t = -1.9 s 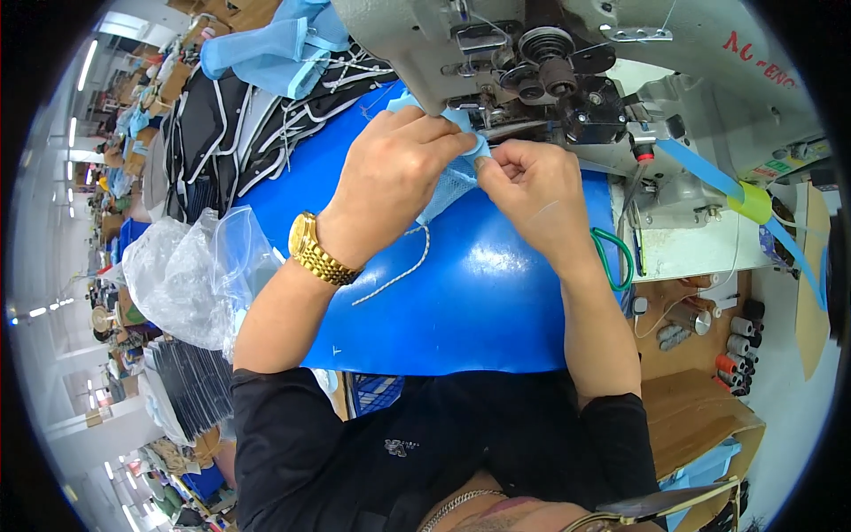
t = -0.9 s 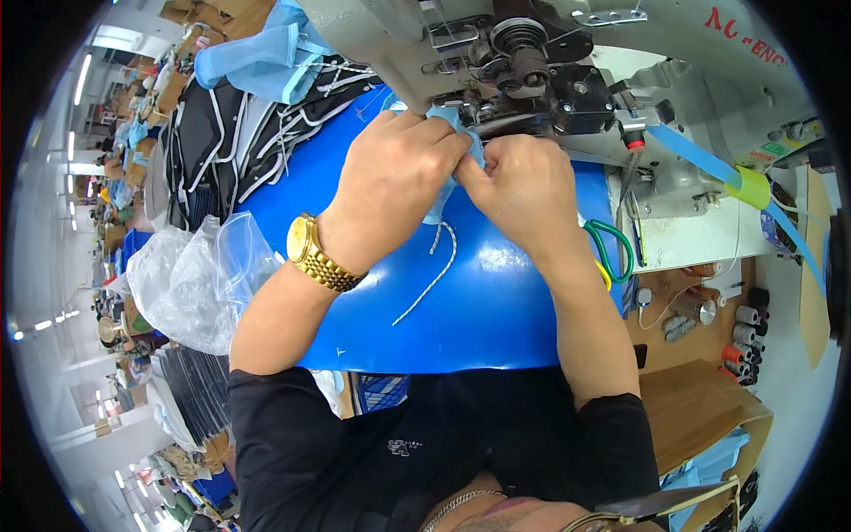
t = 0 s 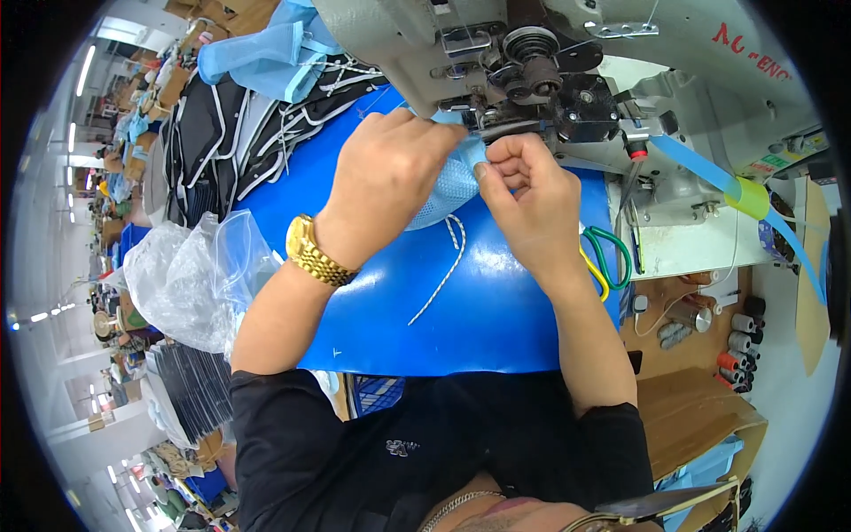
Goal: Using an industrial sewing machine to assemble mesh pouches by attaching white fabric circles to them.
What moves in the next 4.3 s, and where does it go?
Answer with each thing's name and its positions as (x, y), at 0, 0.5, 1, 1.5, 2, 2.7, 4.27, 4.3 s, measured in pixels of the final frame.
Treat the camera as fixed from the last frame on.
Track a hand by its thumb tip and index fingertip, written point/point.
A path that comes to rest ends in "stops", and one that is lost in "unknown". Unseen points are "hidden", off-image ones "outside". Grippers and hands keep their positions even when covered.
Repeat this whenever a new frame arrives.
light blue mesh pouch with drawstring: (449, 176) (449, 176) (449, 186) (449, 184) (450, 183) (459, 159) (449, 145) (448, 146)
left hand: (441, 152)/(457, 137) (433, 168)/(452, 157) (431, 168)/(459, 150) (437, 163)/(460, 144) (442, 164)/(462, 148) (439, 160)/(454, 143) (458, 164)/(469, 148) (458, 163)/(468, 147)
right hand: (480, 164)/(481, 156) (466, 211)/(481, 214) (475, 178)/(467, 166) (474, 167)/(468, 164) (479, 174)/(484, 175) (484, 168)/(487, 169) (477, 173)/(473, 177) (477, 171)/(474, 175)

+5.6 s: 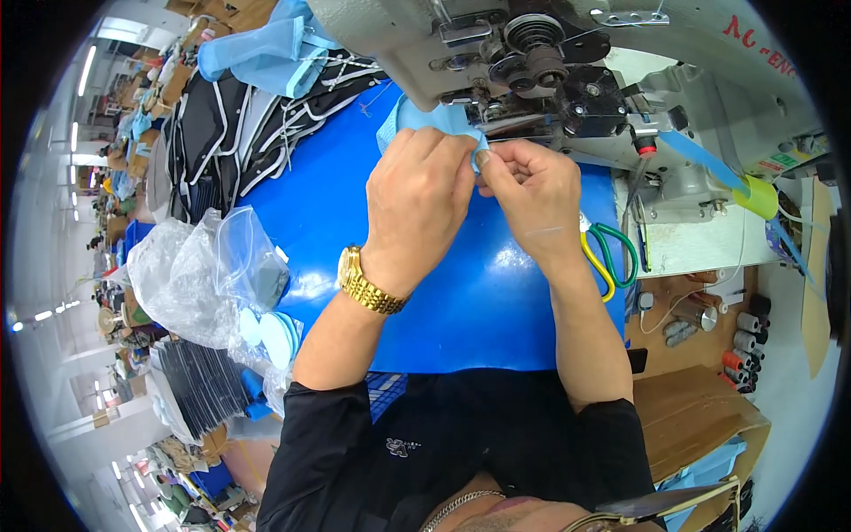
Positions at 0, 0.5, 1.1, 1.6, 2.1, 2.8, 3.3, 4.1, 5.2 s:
light blue mesh pouch with drawstring: (432, 129) (422, 124) (440, 144) (438, 142) (442, 145) (440, 176) (443, 174) (445, 152) (436, 139)
left hand: (462, 159)/(468, 149) (473, 157)/(470, 140) (447, 176)/(462, 160) (454, 183)/(466, 159) (464, 178)/(473, 152) (446, 163)/(462, 145) (458, 170)/(469, 148) stops
right hand: (483, 158)/(481, 162) (487, 151)/(480, 160) (476, 177)/(471, 158) (469, 186)/(461, 159) (489, 204)/(480, 166) (552, 181)/(543, 167) (464, 203)/(463, 152) (462, 206)/(454, 155) (450, 214)/(433, 165)

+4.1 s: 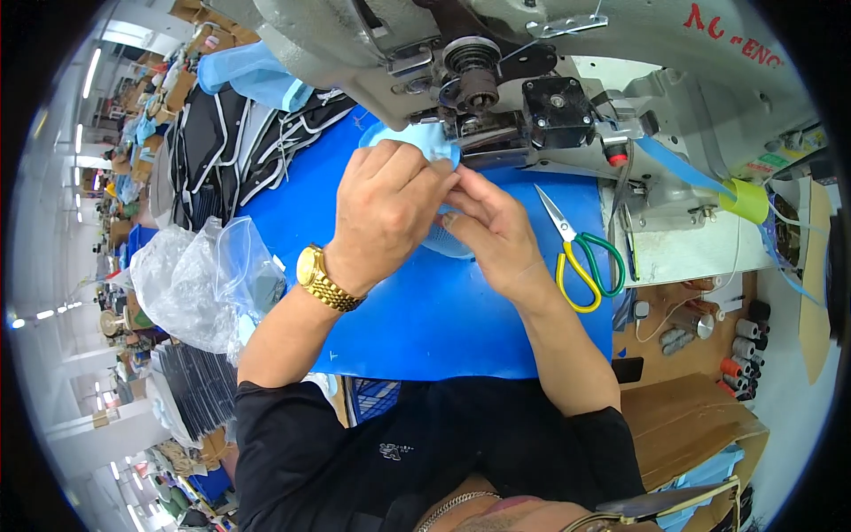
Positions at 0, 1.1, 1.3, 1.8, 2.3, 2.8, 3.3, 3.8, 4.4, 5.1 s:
light blue mesh pouch with drawstring: (428, 166) (420, 153) (421, 152) (420, 166) (417, 160) (416, 151) (417, 149) (417, 153) (424, 163) (410, 144)
left hand: (443, 183)/(443, 171) (447, 183)/(451, 167) (447, 182)/(452, 165) (433, 183)/(440, 165) (435, 184)/(447, 158) (436, 186)/(448, 161) (437, 183)/(446, 163) (441, 183)/(447, 164) (451, 174)/(458, 157) (455, 165)/(457, 155)
right hand: (446, 218)/(439, 168) (435, 226)/(419, 178) (436, 225)/(420, 181) (448, 227)/(436, 180) (460, 208)/(447, 167) (461, 208)/(448, 169) (462, 208)/(450, 168) (462, 207)/(450, 168) (507, 236)/(496, 200) unknown

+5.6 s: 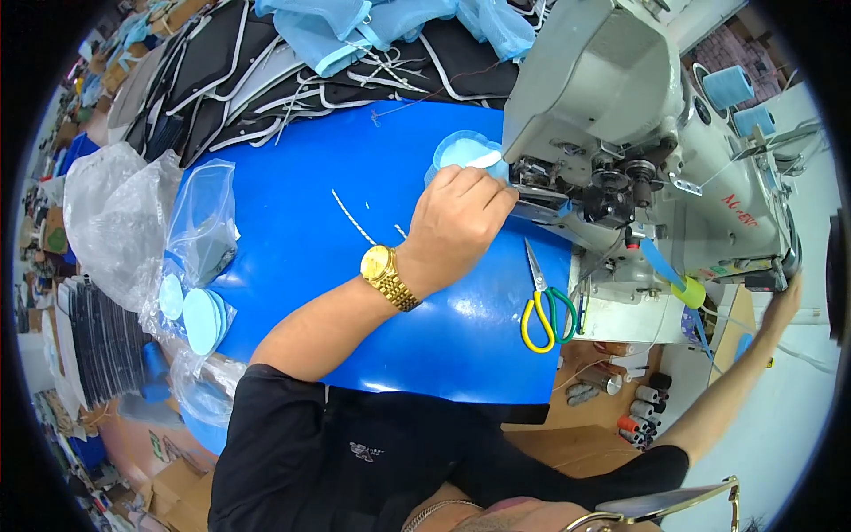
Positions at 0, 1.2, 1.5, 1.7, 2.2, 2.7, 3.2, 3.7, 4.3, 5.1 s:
light blue mesh pouch with drawstring: (465, 166) (447, 203) (436, 214) (453, 236) (427, 326) (391, 413) (401, 452) (395, 424) (237, 36) (162, 220)
left hand: (497, 205)/(507, 196) (460, 192)/(478, 179) (461, 196)/(478, 188) (452, 217)/(473, 212) (354, 280)/(360, 262) (354, 333)/(361, 332) (350, 340)/(361, 336) (381, 350)/(387, 322) (228, 50)/(217, 56) (494, 162)/(488, 148)
right hand: (787, 268)/(790, 258) (790, 253)/(785, 242) (798, 255)/(788, 241) (788, 270)/(780, 258) (457, 312)/(470, 276) (391, 364)/(406, 358) (416, 359)/(420, 365) (447, 295)/(436, 283) (438, 313)/(438, 300) (514, 325)/(524, 311)

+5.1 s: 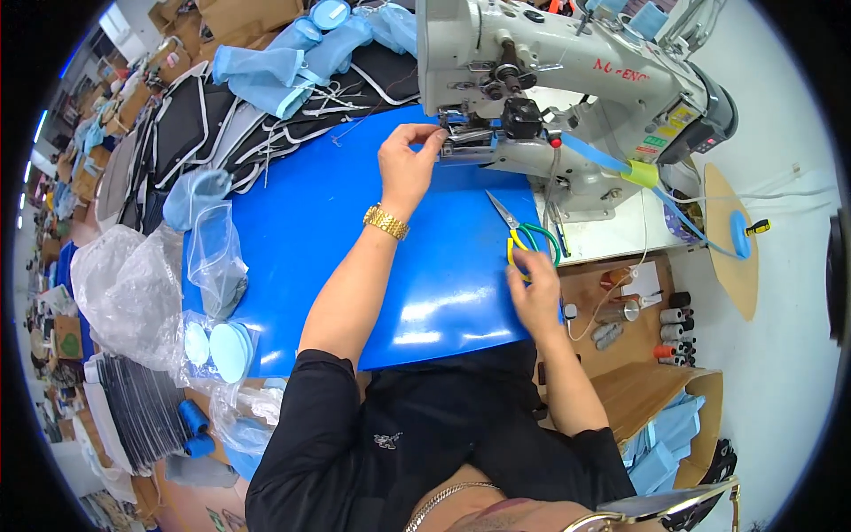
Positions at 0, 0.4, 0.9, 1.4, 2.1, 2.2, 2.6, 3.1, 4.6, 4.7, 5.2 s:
scissors with yellow and green handles: (520, 233) (516, 239) (506, 219) (507, 212) (506, 214) (508, 216) (511, 211) (513, 210) (494, 248) stops
left hand: (441, 134)/(434, 126) (413, 176)/(411, 176) (418, 212)/(418, 209) unknown
right hand: (509, 269)/(513, 254) (529, 264)/(530, 224) (503, 211)/(480, 205) (505, 197)/(482, 195) (504, 200)/(481, 204) (507, 201)/(483, 206) (511, 196)/(485, 201) (511, 196)/(486, 198) (565, 147)/(571, 139) stops

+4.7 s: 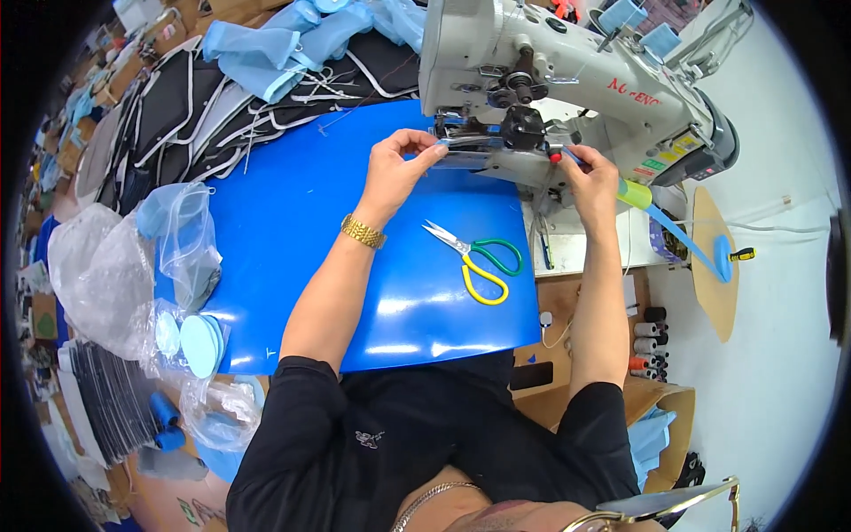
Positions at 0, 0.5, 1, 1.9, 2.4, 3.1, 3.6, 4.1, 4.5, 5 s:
flat light blue mesh sleeve: hidden hidden hidden hidden hidden (618, 482) (618, 482) (618, 482) (618, 482) (667, 451)
left hand: (444, 149)/(435, 146) (445, 149)/(439, 147) (437, 149)/(430, 137) (448, 150)/(434, 129) (445, 149)/(434, 128) (392, 201)/(388, 185) outside (512, 341)/(529, 310) (446, 282)/(448, 273) (460, 293)/(462, 286)
right hand: (558, 158)/(564, 150) (561, 155)/(563, 150) (584, 173)/(589, 158) (491, 296)/(493, 279) (491, 294)/(493, 278) (468, 276)/(473, 264) (467, 274)/(472, 265) (525, 326)/(536, 310) (635, 461)/(645, 459) (658, 463)/(664, 463)

